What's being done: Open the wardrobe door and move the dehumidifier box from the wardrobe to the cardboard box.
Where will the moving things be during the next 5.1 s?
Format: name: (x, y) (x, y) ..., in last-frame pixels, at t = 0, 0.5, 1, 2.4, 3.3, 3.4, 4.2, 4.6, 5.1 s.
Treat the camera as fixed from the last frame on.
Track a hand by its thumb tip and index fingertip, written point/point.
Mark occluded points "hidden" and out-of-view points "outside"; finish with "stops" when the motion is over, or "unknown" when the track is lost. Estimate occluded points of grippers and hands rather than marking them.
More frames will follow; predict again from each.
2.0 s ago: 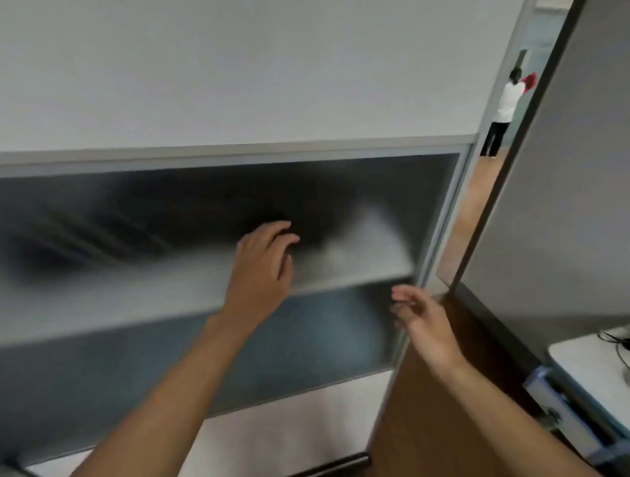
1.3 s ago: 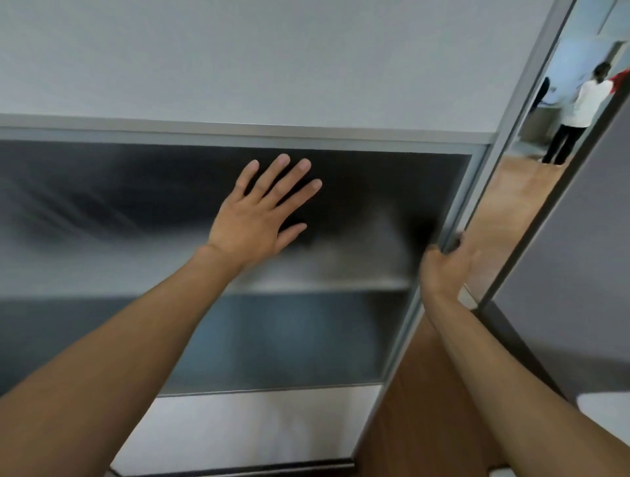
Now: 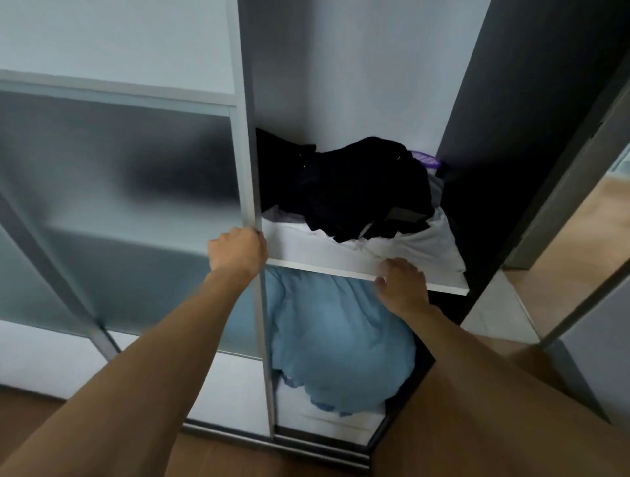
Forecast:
sliding wardrobe door with frosted glass: (133, 211) (73, 207) (79, 210) hidden hidden hidden (25, 230) stops
dehumidifier box with purple lid: (426, 164) (426, 164) (426, 164) (426, 164) (417, 158) (421, 147) (355, 139) (210, 216) outside
left hand: (257, 232)/(248, 242) (178, 225)/(176, 233) (188, 283)/(183, 276) (401, 171)/(392, 173) (405, 144)/(411, 146) (408, 129)/(414, 127) (335, 109)/(339, 127) (166, 201)/(169, 209) unknown
right hand: (381, 276)/(386, 277) (371, 270)/(384, 269) (382, 284)/(374, 276) (433, 173)/(430, 169) (434, 152)/(431, 152) (440, 137)/(434, 137) (381, 123)/(364, 129) (240, 191)/(224, 194) outside

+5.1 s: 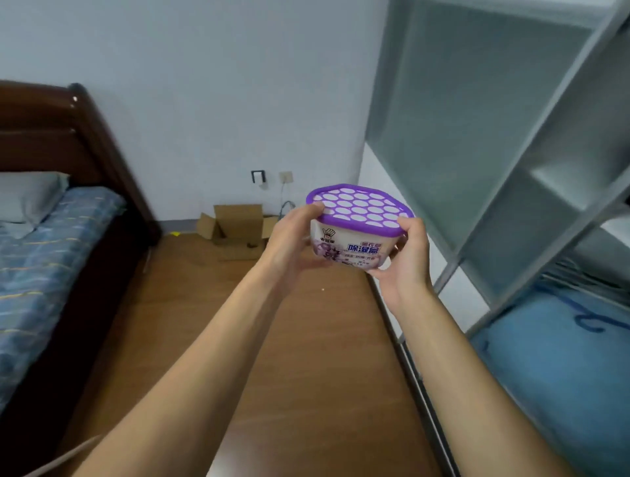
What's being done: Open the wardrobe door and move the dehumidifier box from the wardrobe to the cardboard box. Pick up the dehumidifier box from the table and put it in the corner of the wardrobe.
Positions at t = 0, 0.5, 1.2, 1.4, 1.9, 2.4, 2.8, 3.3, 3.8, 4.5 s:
dehumidifier box with purple lid: (357, 226) (217, 195) (199, 136) (197, 135) (203, 142) (223, 184) (234, 226) (238, 242) (237, 236) (237, 236)
left hand: (328, 208)/(327, 212) (192, 192)/(203, 196) (182, 129)/(187, 140) (183, 134)/(188, 143) (191, 140)/(192, 145) (214, 183)/(215, 186) (229, 219)/(229, 226) (232, 237)/(233, 242) (216, 205)/(216, 208) (176, 206)/(178, 207)
right hand: (395, 221)/(384, 218) (242, 183)/(244, 190) (212, 133)/(216, 144) (209, 130)/(212, 140) (213, 140)/(217, 147) (230, 181)/(234, 183) (238, 220)/(242, 224) (242, 234)/(244, 239) (228, 200)/(227, 200) (183, 187)/(181, 188)

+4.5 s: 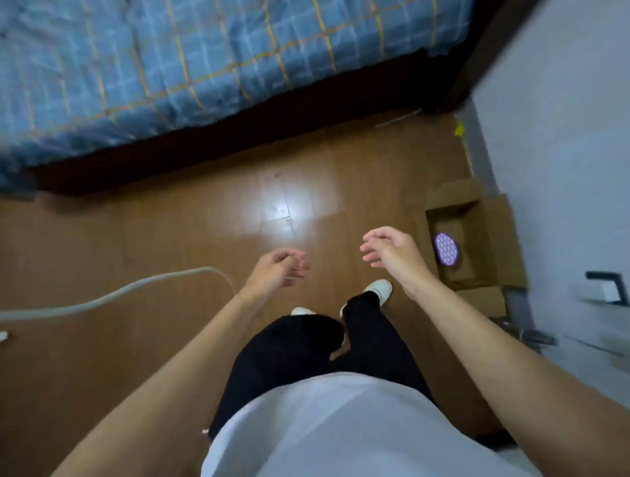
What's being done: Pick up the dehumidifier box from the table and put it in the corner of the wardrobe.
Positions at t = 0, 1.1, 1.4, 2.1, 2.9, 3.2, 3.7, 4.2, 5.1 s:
left hand: (299, 261)/(305, 261) (42, 469)/(45, 456) (94, 474)/(101, 460) outside outside outside outside outside outside
right hand: (372, 242)/(363, 242) (132, 308)/(142, 311) outside outside outside outside outside outside outside

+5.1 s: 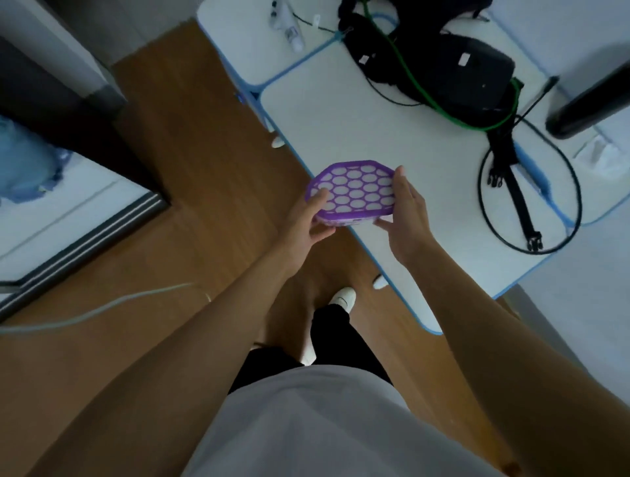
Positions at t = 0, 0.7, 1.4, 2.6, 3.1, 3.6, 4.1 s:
dehumidifier box with purple lid: (353, 193) outside outside hidden outside outside outside
left hand: (331, 190)/(329, 189) outside outside unknown
right hand: (396, 172)/(377, 179) outside outside unknown

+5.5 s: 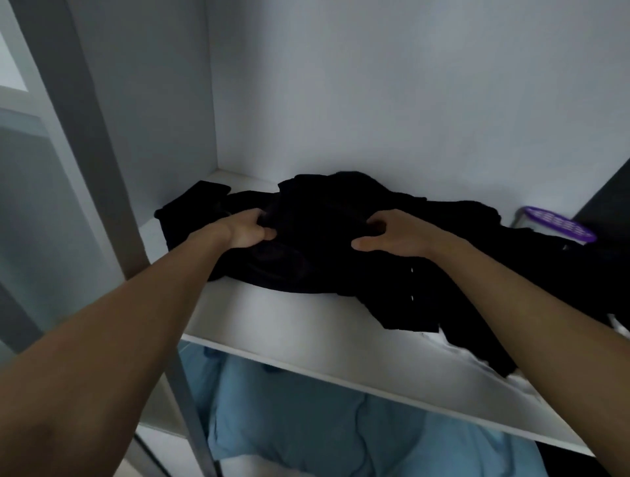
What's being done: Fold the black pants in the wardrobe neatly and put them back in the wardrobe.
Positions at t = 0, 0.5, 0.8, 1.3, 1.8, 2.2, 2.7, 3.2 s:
black pants: (310, 236) (342, 207) (363, 246) (333, 311) (277, 401) (317, 464) outside outside
left hand: (276, 232)/(269, 222) (335, 297)/(324, 186) (454, 473)/(441, 303) outside unknown
right hand: (350, 242)/(359, 231) (406, 196)/(397, 205) (449, 283)/(434, 293) outside unknown

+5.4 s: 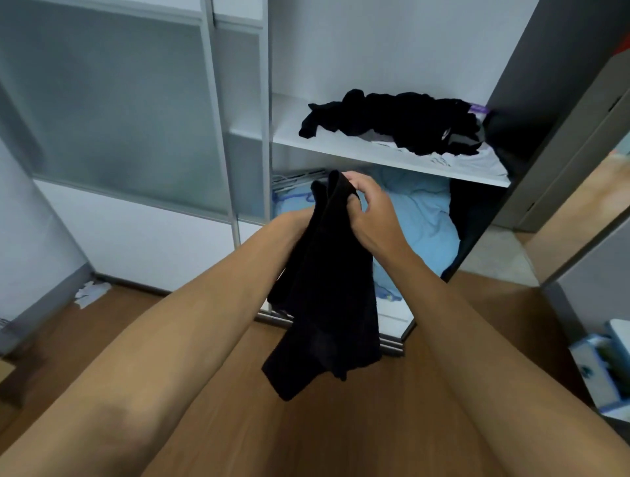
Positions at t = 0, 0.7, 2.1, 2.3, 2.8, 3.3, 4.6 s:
black pants: (330, 285) (326, 285) (346, 267) (343, 276) (357, 305) (360, 320) (348, 328)
left hand: (322, 215)/(327, 219) (327, 224)/(313, 224) (336, 155)/(337, 171) (330, 188)/(329, 206) (316, 207)/(327, 228) (328, 251)/(330, 255) (319, 262)/(322, 272)
right hand: (349, 195)/(338, 192) (361, 222)/(355, 209) (383, 253)/(380, 247) (388, 242)/(384, 243) (405, 249)/(396, 246) (428, 247)/(408, 250) (393, 276)/(383, 275)

